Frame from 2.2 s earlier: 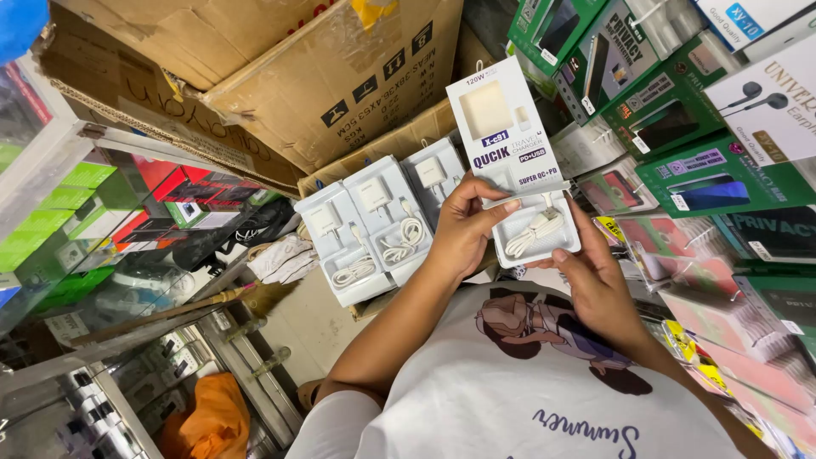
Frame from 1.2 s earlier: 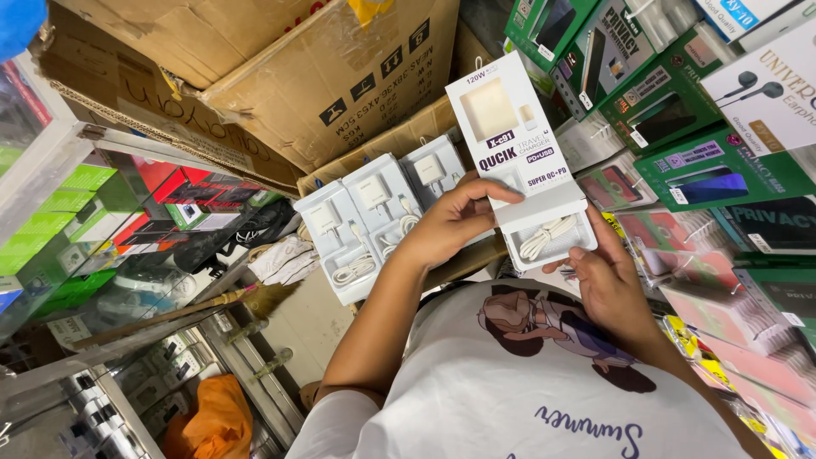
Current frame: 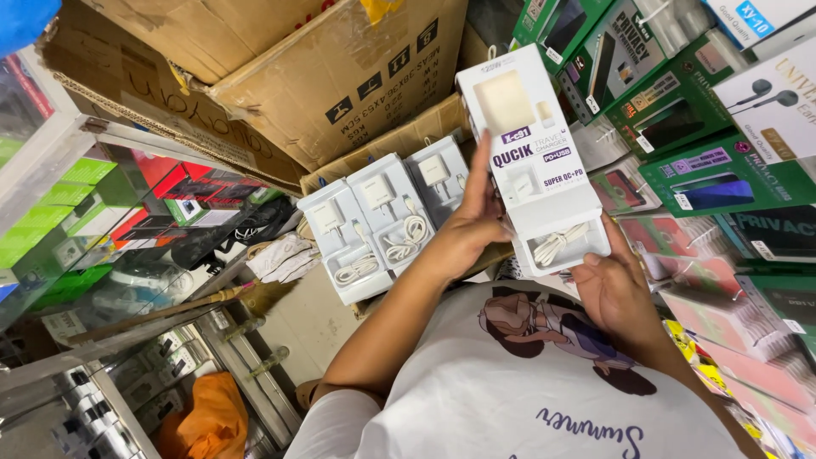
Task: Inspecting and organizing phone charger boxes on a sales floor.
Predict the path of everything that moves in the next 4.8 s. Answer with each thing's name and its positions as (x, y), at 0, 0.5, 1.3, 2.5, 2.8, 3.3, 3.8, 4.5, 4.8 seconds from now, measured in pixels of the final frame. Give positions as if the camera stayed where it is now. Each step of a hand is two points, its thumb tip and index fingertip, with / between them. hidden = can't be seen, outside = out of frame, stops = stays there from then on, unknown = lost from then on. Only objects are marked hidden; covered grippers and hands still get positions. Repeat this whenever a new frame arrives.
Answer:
white and purple QUCIK charger box: (523, 134) (492, 151) (491, 154) (510, 161) (519, 163) (535, 179) (549, 192) (554, 205) (553, 206)
white tray with charger and cable: (560, 240) (539, 251) (549, 236) (563, 240) (547, 253) (531, 163) (545, 163) stops
left hand: (505, 234)/(485, 129) (441, 163)/(523, 141) (444, 162)/(501, 141) (466, 169)/(525, 154) (475, 158)/(538, 154) (483, 162)/(557, 166) (499, 175)/(569, 178) (503, 193)/(559, 202) (503, 192)/(563, 200)
right hand: (590, 257)/(581, 203) (561, 275)/(558, 216) (528, 283)/(582, 211) (537, 273)/(620, 199) (554, 271)/(613, 209) (548, 273)/(573, 221) (555, 268)/(579, 222) (564, 263)/(579, 223) (565, 258)/(578, 221)

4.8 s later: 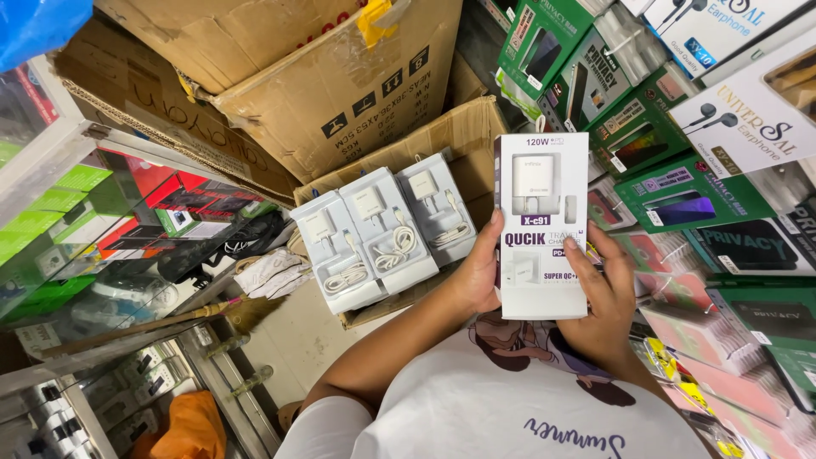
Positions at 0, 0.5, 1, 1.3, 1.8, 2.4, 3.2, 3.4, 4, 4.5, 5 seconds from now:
white and purple QUCIK charger box: (543, 226) (551, 221) (554, 218) (553, 211) (561, 220) (573, 261) (575, 260) (566, 265) (561, 271) (556, 273) (553, 273)
white tray with charger and cable: (537, 187) (543, 181) (548, 178) (541, 167) (549, 177) hidden hidden hidden hidden hidden hidden
left hand: (495, 212)/(552, 220) (501, 217)/(481, 165) (510, 290)/(533, 234) (510, 274)/(525, 226) (518, 282)/(534, 234) (557, 272)/(555, 224) (564, 220)/(576, 196) (561, 209)/(571, 206) (564, 219)/(585, 216) (559, 236)/(581, 225) (550, 247)/(568, 225)
right hand: (555, 276)/(567, 241) (564, 272)/(577, 239) (570, 272)/(584, 234) (576, 291)/(602, 232) (577, 281)/(587, 246) (598, 271)/(593, 249) (626, 235)/(614, 219) (619, 239)/(606, 223) (623, 240)/(605, 229) (615, 236)/(595, 228) (592, 243)/(585, 228)

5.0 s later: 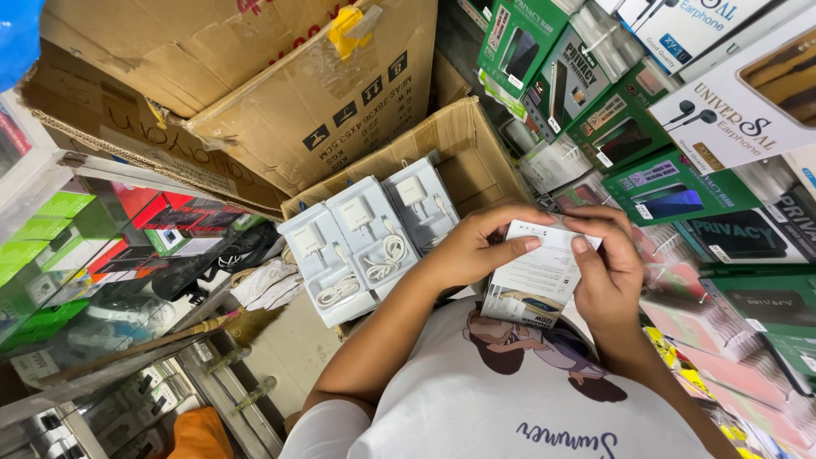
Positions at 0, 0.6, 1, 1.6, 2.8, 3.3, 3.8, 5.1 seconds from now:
white and purple QUCIK charger box: (539, 272) (547, 231) (520, 206) (533, 194) hidden hidden hidden outside
white tray with charger and cable: hidden hidden (508, 177) (525, 184) hidden hidden hidden hidden
left hand: (535, 245)/(552, 223) (525, 249)/(525, 177) (509, 272)/(552, 275) (497, 277)/(492, 234) unknown
right hand: (575, 240)/(568, 225) (632, 227)/(612, 197) (589, 230)/(557, 210) (571, 260)/(578, 204) unknown

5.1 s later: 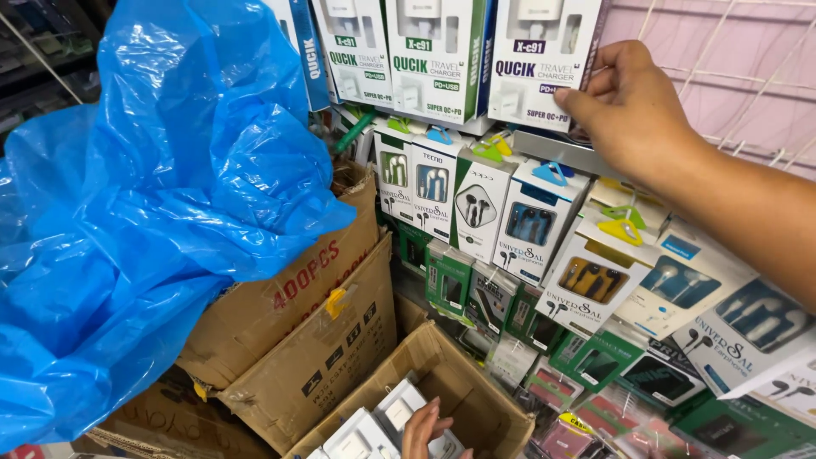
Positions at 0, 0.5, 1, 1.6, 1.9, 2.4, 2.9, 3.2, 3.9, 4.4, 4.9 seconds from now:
white and purple QUCIK charger box: (542, 48) (549, 79) hidden hidden hidden hidden hidden hidden hidden hidden hidden
white and purple QUCIK charger box: hidden hidden hidden hidden hidden hidden hidden outside (433, 430) (414, 434) (419, 418)
white tray with charger and cable: (411, 416) (411, 416) (411, 416) (411, 416) (396, 447) (397, 446) (399, 438) (397, 447) (409, 447) outside outside
left hand: (468, 445)/(432, 406) (471, 455)/(424, 411) outside/(438, 432) outside outside outside outside/(422, 443) (419, 454)/(463, 424) (404, 455)/(451, 416) (352, 456)/(398, 395) (361, 443)/(393, 396)

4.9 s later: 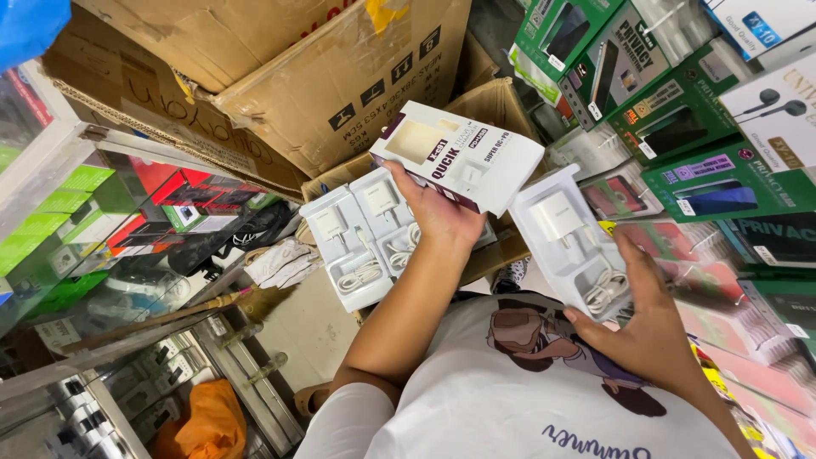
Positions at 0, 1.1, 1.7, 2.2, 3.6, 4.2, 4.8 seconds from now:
white and purple QUCIK charger box: (456, 158) (474, 156) (480, 153) (513, 159) (537, 170) (540, 174) (532, 168)
white tray with charger and cable: (574, 245) (520, 271) (521, 277) (531, 281) (563, 264) (555, 272) (546, 279)
left hand: (383, 164)/(431, 125) (403, 154)/(457, 125) (444, 173)/(520, 145) (464, 151)/(548, 151) (483, 152)/(568, 174) (489, 158)/(560, 171) (485, 157)/(558, 165)
right hand: (570, 317)/(620, 233) (552, 324)/(602, 235) (535, 343)/(590, 240) (563, 276)/(573, 221) (589, 244)/(586, 205) (597, 233)/(585, 209) (582, 233)/(592, 221)

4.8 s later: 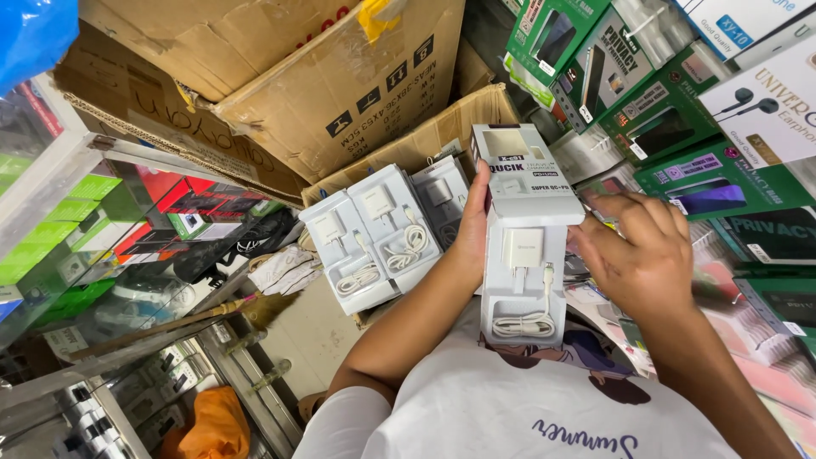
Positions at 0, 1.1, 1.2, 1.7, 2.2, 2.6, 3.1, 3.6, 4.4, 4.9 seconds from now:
white and purple QUCIK charger box: (524, 172) (528, 153) (529, 149) (551, 161) (553, 171) (526, 141) (522, 128) (549, 136) (573, 153) (578, 161)
white tray with charger and cable: (524, 280) (526, 286) (526, 285) (532, 295) (531, 298) (547, 265) (572, 252) (591, 257) (579, 278) (584, 281)
left hand: (478, 162)/(550, 168) (501, 176)/(542, 178) (501, 175)/(542, 179) (503, 183)/(552, 184) (491, 173)/(568, 185) (483, 165)/(567, 171) (473, 160)/(567, 143) (504, 166)/(574, 162) (520, 176)/(592, 181) (529, 178)/(592, 190)
right hand: (574, 235)/(583, 223) (573, 228)/(570, 209) (569, 231)/(569, 212) (578, 255)/(575, 229) (574, 272)/(574, 239) (565, 293)/(634, 216) (537, 304)/(622, 234) (550, 293)/(638, 237) (616, 256)/(628, 242) (622, 257)/(652, 235)

